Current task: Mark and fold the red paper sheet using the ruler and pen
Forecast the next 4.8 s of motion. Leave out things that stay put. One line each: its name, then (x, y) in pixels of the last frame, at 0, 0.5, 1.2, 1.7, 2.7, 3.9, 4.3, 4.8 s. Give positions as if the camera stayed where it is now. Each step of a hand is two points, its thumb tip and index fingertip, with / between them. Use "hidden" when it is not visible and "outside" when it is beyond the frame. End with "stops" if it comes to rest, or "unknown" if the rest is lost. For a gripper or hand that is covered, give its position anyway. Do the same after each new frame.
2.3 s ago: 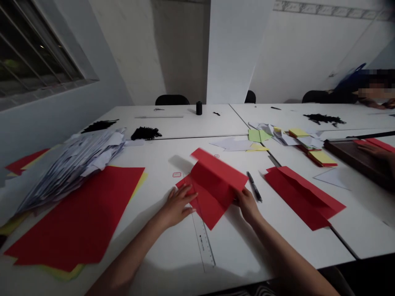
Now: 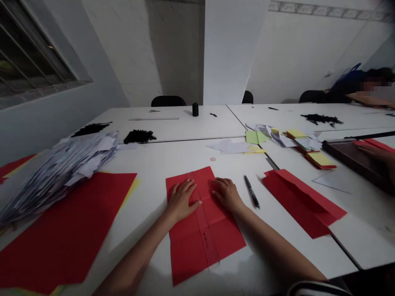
clear plastic ruler: (202, 222) (205, 216) stops

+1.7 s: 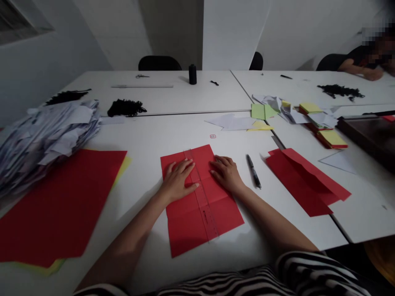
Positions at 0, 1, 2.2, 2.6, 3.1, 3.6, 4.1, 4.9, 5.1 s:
right hand: (212, 170)/(210, 162) (212, 171)/(210, 163) (212, 170)/(211, 162) (212, 171)/(211, 162) (212, 171)/(210, 162) (215, 167)/(215, 155) (217, 177)/(207, 172) (205, 188)/(194, 176) (207, 192)/(197, 181)

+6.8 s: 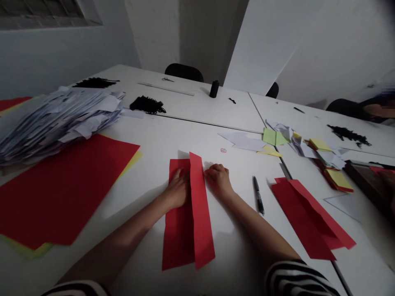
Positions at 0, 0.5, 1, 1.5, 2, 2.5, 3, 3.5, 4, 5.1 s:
creased red paper sheet: (191, 211) (190, 211) (192, 212) (210, 207) stops
clear plastic ruler: (203, 212) (202, 212) (201, 212) (193, 211) (195, 210) stops
left hand: (194, 188)/(203, 179) (192, 191)/(204, 180) (196, 196)/(204, 176) (193, 197)/(196, 179) (194, 198)/(196, 179) (196, 200)/(198, 178) unknown
right hand: (207, 174)/(204, 175) (204, 157)/(201, 159) (212, 184)/(213, 169) (227, 185)/(223, 176) stops

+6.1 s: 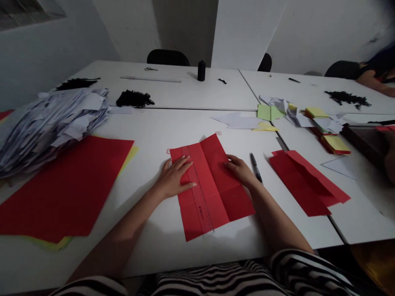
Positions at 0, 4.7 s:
creased red paper sheet: (211, 186) (183, 198)
left hand: (195, 184)/(194, 163) (177, 175)/(177, 177)
right hand: (225, 164)/(221, 157) (191, 159)/(186, 155)

